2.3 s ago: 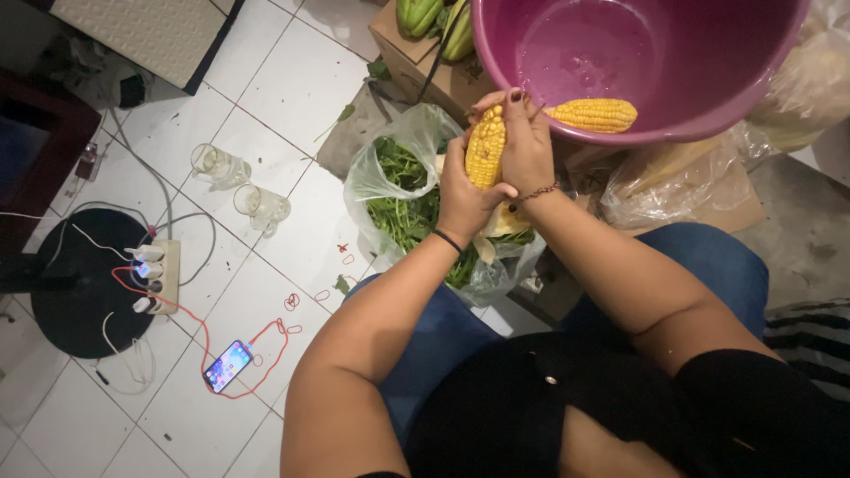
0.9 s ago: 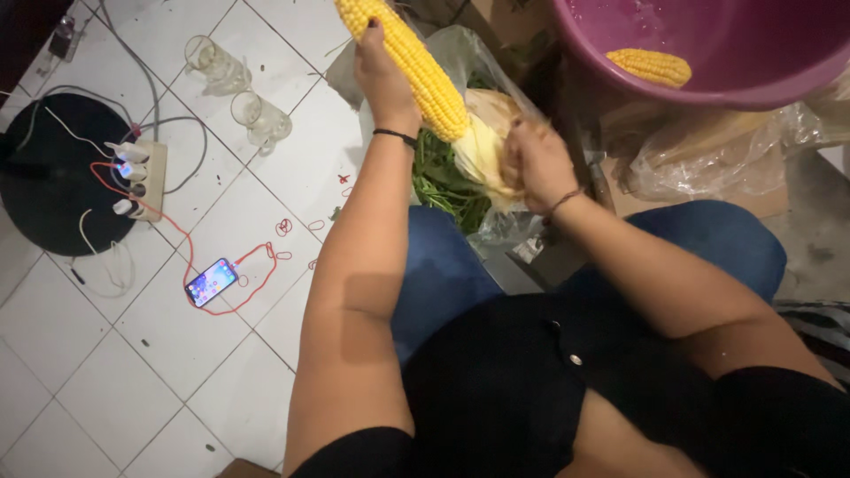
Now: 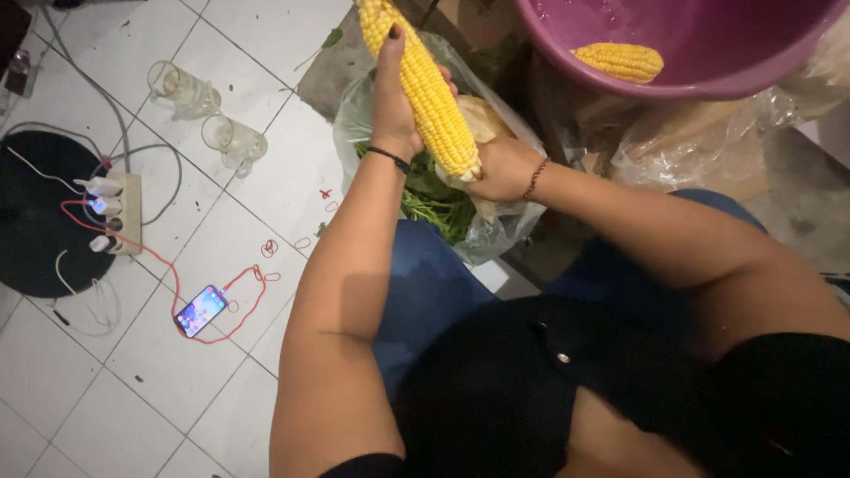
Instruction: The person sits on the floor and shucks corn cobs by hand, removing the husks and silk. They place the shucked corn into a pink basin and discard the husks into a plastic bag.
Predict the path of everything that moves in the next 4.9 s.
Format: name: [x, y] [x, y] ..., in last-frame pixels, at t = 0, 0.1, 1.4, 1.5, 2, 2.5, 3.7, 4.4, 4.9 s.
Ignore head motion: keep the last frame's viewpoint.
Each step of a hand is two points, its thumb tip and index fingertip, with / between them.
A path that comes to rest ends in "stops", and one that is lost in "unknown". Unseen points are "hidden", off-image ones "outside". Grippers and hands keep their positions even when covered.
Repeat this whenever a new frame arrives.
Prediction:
long yellow corn cob: [425, 90] [436, 104] [402, 77] [424, 75] [448, 130] [492, 76] [464, 65] [458, 98] [458, 93]
pale corn husk: [483, 130] [479, 136] [493, 169] [535, 175] stops
left hand: [390, 37]/[426, 54] [420, 45]/[454, 71] [359, 36]/[395, 35] [397, 39]/[414, 31] [352, 15]/[372, 57] [439, 139]/[430, 99] [456, 63]/[454, 43] [443, 75]/[452, 69] [432, 64]/[448, 56]
right hand: [464, 188]/[464, 173] [477, 205]/[485, 191] [462, 155]/[456, 127] [464, 144]/[457, 87] [492, 178]/[462, 166] [530, 135]/[480, 132] [489, 126]/[491, 108] [461, 77]/[460, 49] [471, 101]/[475, 98]

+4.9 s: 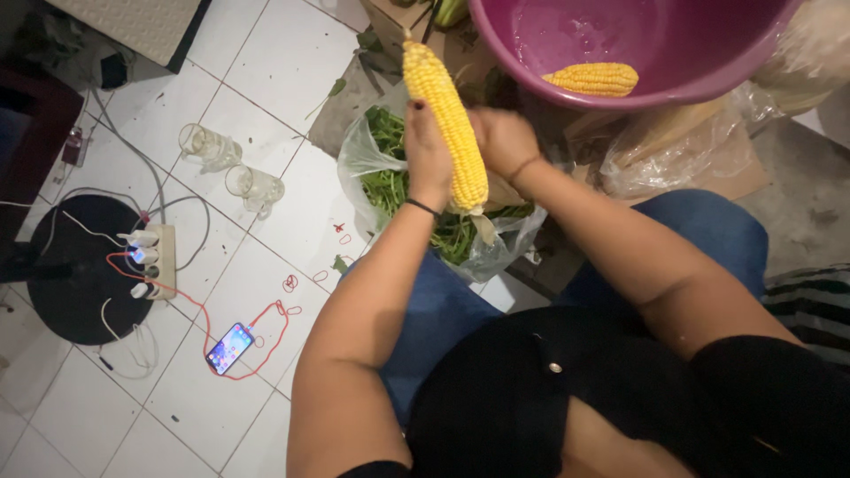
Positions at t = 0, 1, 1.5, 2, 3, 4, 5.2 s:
long yellow corn cob: [448, 126] [449, 131] [444, 128] [440, 133] [409, 114] [464, 81] [410, 112]
left hand: [420, 104]/[437, 95] [423, 104]/[446, 100] [409, 103]/[439, 92] [401, 96]/[439, 95] [354, 106]/[378, 78] [453, 118]/[458, 111] [372, 101]/[383, 87]
right hand: [464, 132]/[468, 129] [465, 90]/[479, 99] [462, 89]/[466, 96] [467, 128]/[464, 128] [446, 180]/[441, 129] [518, 115]/[476, 129] [448, 169]/[449, 115]

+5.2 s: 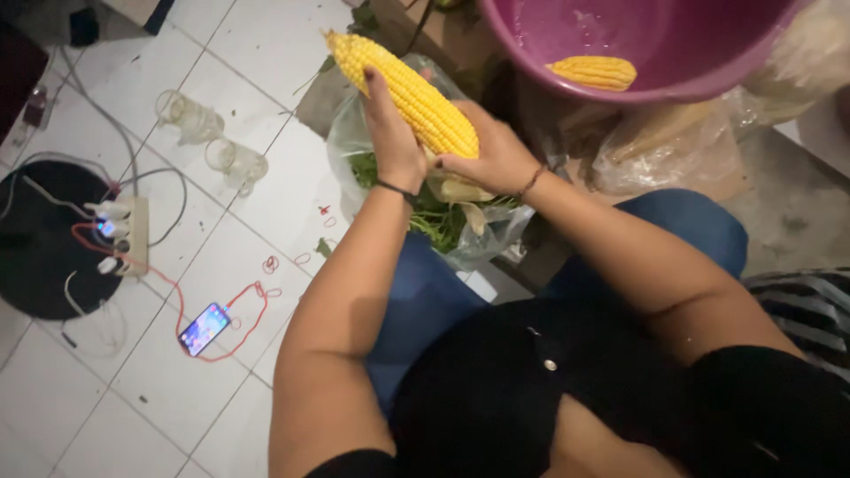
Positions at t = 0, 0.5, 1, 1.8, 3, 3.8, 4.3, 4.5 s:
long yellow corn cob: [408, 97] [490, 75] [593, 47] stops
medium yellow corn cob: [653, 133] [653, 133] [653, 133] hidden [444, 166] [523, 119] [480, 127] [472, 129]
tan corn husk: hidden hidden hidden hidden [444, 166] [516, 135] [480, 137] [474, 143]
clear plastic wrapper: [664, 146] [664, 146] [664, 146] [637, 145] [436, 163] [466, 206] [486, 214] [486, 214]
left hand: [369, 83]/[380, 69] [482, 212]/[494, 162] [476, 188]/[479, 145] [480, 194]/[492, 155] [415, 111]/[423, 108] [467, 172]/[450, 151] [454, 102]/[445, 69] [448, 101]/[438, 77]

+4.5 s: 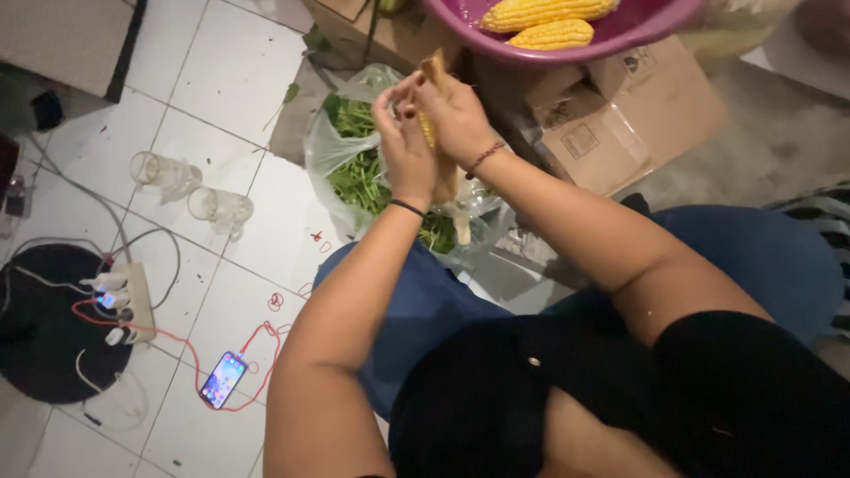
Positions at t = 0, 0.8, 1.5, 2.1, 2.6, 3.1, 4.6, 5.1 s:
medium yellow corn cob: [437, 130] [429, 131] [403, 128] [380, 135] [421, 153] [424, 135] [366, 132] [353, 138]
tan corn husk: [442, 143] [437, 143] [428, 150] [439, 177] [431, 255] [443, 264] [439, 237] [444, 222]
left hand: [407, 108]/[396, 88] [434, 112]/[397, 89] [376, 79]/[378, 77] [346, 97]/[359, 93] [406, 115]/[402, 60] [451, 132]/[398, 107] [328, 98]/[337, 98] [302, 96]/[330, 100]
right hand: [424, 76]/[405, 88] [478, 55]/[458, 74] [467, 61]/[452, 105] [438, 193]/[438, 183] [418, 114]/[406, 91] [461, 53]/[436, 90] [410, 178]/[412, 163] [416, 182]/[418, 141]

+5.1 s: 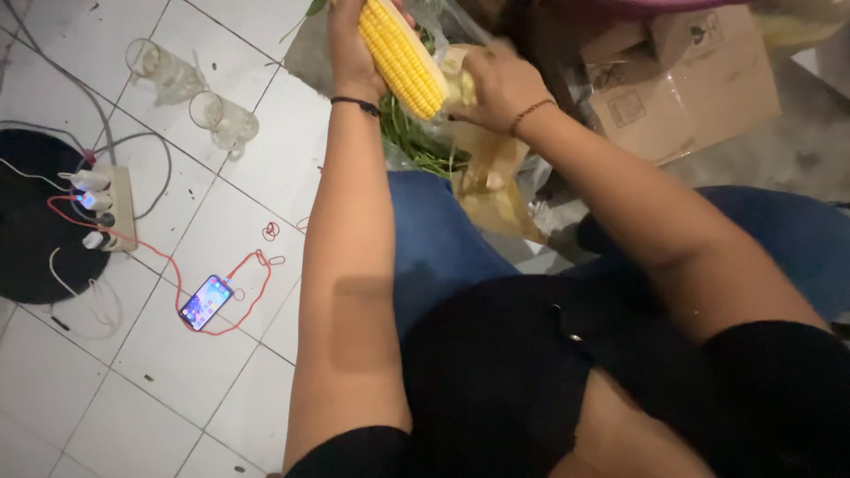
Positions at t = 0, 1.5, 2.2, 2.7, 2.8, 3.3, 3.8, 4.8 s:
medium yellow corn cob: [400, 53] [468, 34] [370, 40] [423, 45] [455, 45] [435, 63] [451, 52] [413, 30]
left hand: outside outside outside outside outside outside [406, 3]/outside outside
right hand: [455, 120]/[465, 74] outside/[493, 8] [457, 147]/[461, 151] [452, 67]/outside [454, 29]/outside [472, 102]/[461, 86] [497, 76]/[452, 86] [484, 89]/[473, 72]

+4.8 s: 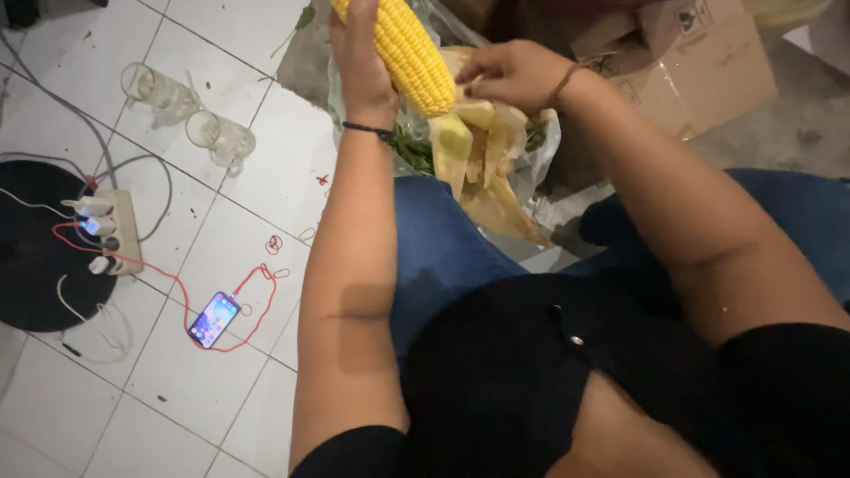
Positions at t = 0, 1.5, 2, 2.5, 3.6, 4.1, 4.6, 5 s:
medium yellow corn cob: [401, 48] hidden hidden hidden outside stops
tan corn husk: [483, 162] [483, 162] [457, 168] [449, 159] [596, 107] stops
translucent bag of green scraps: [445, 113] [469, 126] [439, 109] [429, 104] [473, 85] stops
left hand: [368, 6]/outside [375, 46]/[373, 40] [379, 57]/[388, 43] [348, 58]/[348, 41] [496, 73]/outside [519, 81]/[530, 23] [567, 103]/[590, 62] [633, 134]/[676, 115]
right hand: [472, 101]/[461, 85] [660, 22]/outside [453, 168]/[446, 149] [431, 164]/[404, 132] outside outside [823, 45]/[835, 37] outside

